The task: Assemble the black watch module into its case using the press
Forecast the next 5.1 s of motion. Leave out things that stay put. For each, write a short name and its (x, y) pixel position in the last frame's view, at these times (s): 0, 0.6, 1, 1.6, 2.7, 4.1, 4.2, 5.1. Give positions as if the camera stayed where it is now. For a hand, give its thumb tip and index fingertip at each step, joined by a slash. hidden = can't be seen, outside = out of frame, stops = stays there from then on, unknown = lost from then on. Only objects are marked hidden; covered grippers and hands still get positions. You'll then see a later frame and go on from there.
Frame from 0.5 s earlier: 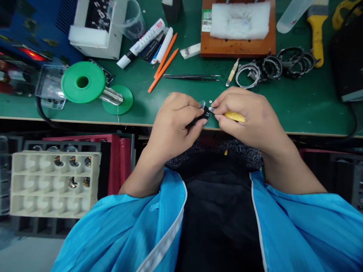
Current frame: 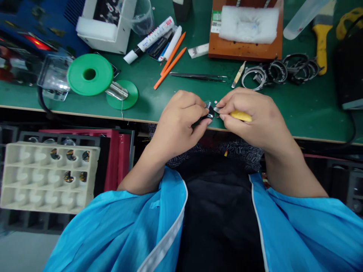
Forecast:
left hand: (210, 119)/(209, 116) (211, 120)/(211, 117) (210, 119)/(210, 116) (210, 120)/(212, 117) (207, 119)/(211, 106) (206, 111)/(206, 114) (211, 114)/(208, 116) (217, 129)/(206, 120)
right hand: (224, 116)/(225, 122) (223, 114)/(222, 121) (221, 113)/(222, 121) (222, 113)/(221, 119) (223, 109)/(225, 115) (223, 115)/(221, 119) (223, 115)/(221, 119) (224, 121)/(220, 126)

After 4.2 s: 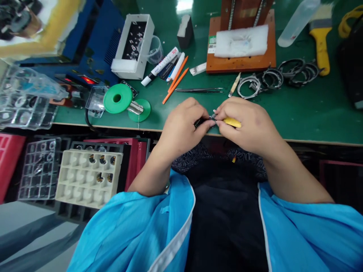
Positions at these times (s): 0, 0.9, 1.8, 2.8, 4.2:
left hand: (211, 121)/(208, 123) (215, 135)/(207, 127) (212, 131)/(207, 129) (211, 132)/(207, 129) (209, 129)/(206, 130)

